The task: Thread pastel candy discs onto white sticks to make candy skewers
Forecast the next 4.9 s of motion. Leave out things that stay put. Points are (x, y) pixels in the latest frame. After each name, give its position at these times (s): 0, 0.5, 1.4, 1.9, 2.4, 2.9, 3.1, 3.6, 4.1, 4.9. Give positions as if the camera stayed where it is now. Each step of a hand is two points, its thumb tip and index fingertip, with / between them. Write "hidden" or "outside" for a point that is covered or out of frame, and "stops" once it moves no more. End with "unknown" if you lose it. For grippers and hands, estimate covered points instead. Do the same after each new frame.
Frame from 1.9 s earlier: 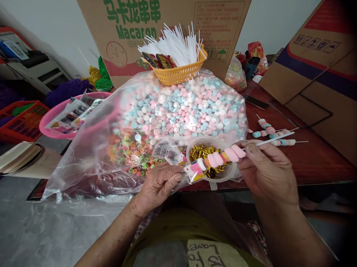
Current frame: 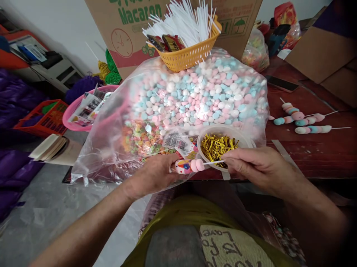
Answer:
pink candy skewer: (193, 166) (198, 165) (197, 183) (188, 191) (189, 178) (191, 168) (191, 164) (184, 173) (187, 186) (185, 194)
clear printed candy wrapper: (182, 168) (186, 168) (193, 186) (186, 196) (186, 185) (186, 175) (186, 172) (183, 178) (184, 190) (182, 199)
left hand: (183, 173)/(180, 172) (196, 182)/(186, 170) (199, 184)/(193, 198) (196, 186)/(196, 198) (203, 199)/(197, 212) (199, 183)/(201, 182) (193, 171)/(195, 172) (192, 161)/(188, 162) (194, 172)/(199, 171) (193, 180)/(194, 181)
right hand: (228, 162)/(226, 168) (236, 157)/(238, 164) (204, 170)/(207, 178) (194, 180)/(196, 190) (202, 197)/(194, 190) (209, 179)/(216, 189) (216, 149)/(219, 157) (219, 143)/(219, 151) (197, 171)/(186, 151) (195, 183)/(196, 191)

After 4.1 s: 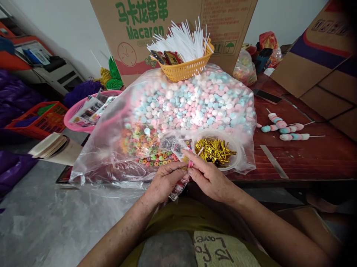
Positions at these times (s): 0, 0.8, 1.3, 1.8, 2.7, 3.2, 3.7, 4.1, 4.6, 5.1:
pink candy skewer: (182, 182) (180, 188) (177, 184) (161, 173) (166, 152) hidden hidden hidden hidden hidden
clear printed candy wrapper: (180, 186) (177, 193) (175, 190) (161, 177) (166, 152) hidden hidden hidden hidden hidden
clear printed candy wrapper: hidden hidden hidden hidden hidden hidden hidden hidden (178, 135) (206, 146)
left hand: (189, 169)/(193, 169) (188, 175)/(188, 178) (181, 162)/(176, 167) (94, 163)/(138, 175) (179, 174)/(179, 182) (186, 149)/(185, 141) (182, 138)/(184, 138) (187, 148)/(188, 146) (184, 132)/(181, 131) (213, 153)/(210, 154)
right hand: (191, 169)/(182, 151) (189, 178)/(190, 187) (186, 167)/(190, 178) (155, 177)/(156, 187) (171, 187)/(178, 184) unknown

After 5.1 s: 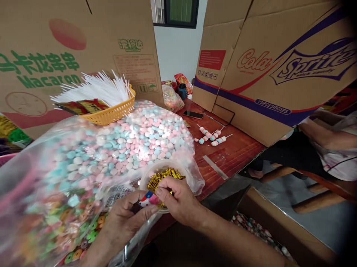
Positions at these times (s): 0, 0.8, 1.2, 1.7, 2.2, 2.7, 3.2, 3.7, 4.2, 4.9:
pastel candy skewer with green ring: (219, 141) (219, 141) (218, 143) (178, 149) (167, 157) (169, 187) (169, 193) (175, 203) (167, 209) (139, 233)
clear printed candy wrapper: (144, 203) hidden hidden (146, 191) (122, 213) (128, 220) (130, 218) (150, 220) (157, 216) (141, 233)
right hand: (160, 193)/(165, 200) (198, 152)/(198, 157) (230, 142)/(227, 144) (182, 173)/(182, 174) (170, 184)/(169, 187) (193, 180)/(180, 174) (193, 185)/(177, 179) (196, 191)/(181, 191) unknown

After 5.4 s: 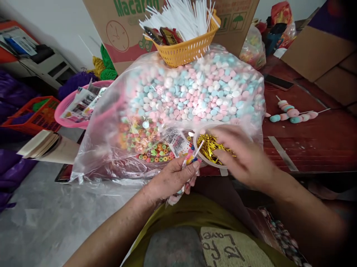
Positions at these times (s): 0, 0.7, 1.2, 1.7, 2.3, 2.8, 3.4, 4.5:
pastel candy skewer with green ring: (184, 174) (187, 177) hidden hidden (187, 160) (200, 147) (199, 149) (195, 174)
clear printed candy wrapper: (182, 178) (185, 181) hidden hidden (186, 164) (199, 150) (198, 154) (193, 178)
gold twist tie: hidden hidden hidden hidden hidden (213, 129) (205, 132) (205, 154)
left hand: (203, 163)/(197, 180) (202, 176)/(198, 186) (202, 185)/(201, 185) (202, 185)/(207, 180) (192, 146)/(192, 152) (211, 130)/(211, 134) (206, 128)/(205, 131) (208, 156)/(208, 151)
right hand: (214, 157)/(204, 148) (205, 157)/(203, 164) (211, 187)/(215, 194) (218, 183)/(227, 191) (213, 132)/(215, 138) (214, 132)/(215, 135) (214, 138)/(209, 139) (207, 158)/(209, 168)

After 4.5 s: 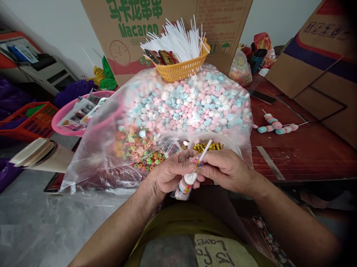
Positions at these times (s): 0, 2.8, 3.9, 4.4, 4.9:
clear printed candy wrapper: hidden hidden (223, 158) (207, 136) (206, 137)
left hand: (198, 167)/(199, 161) (182, 156)/(182, 149) (220, 158)/(216, 161) (199, 143)/(200, 142) (196, 141)/(201, 142)
right hand: (197, 169)/(200, 177) (242, 181)/(245, 165) (233, 159)/(236, 162) (270, 89)/(270, 90) unknown

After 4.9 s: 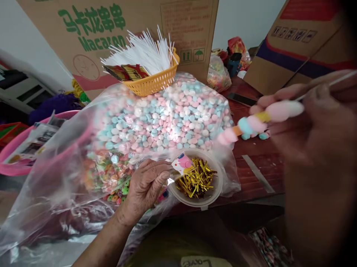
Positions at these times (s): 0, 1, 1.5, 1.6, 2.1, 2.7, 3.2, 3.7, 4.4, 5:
pastel candy skewer with yellow ring: hidden (203, 161) (205, 163) (204, 169) (188, 168) (172, 188) (177, 194) (171, 201) (165, 213) (156, 203)
clear printed candy wrapper: (178, 166) (154, 196) (158, 185) (163, 192) (162, 194) (134, 253) (155, 218) (161, 219) (147, 234) (147, 212)
left hand: (166, 175)/(173, 174) (140, 201)/(149, 202) (145, 192)/(154, 195) (149, 196)/(157, 197) (158, 204)/(162, 182) (156, 248)/(168, 183) (171, 245)/(171, 220) (180, 237)/(177, 207) outside/(142, 262) (157, 233)/(157, 215)

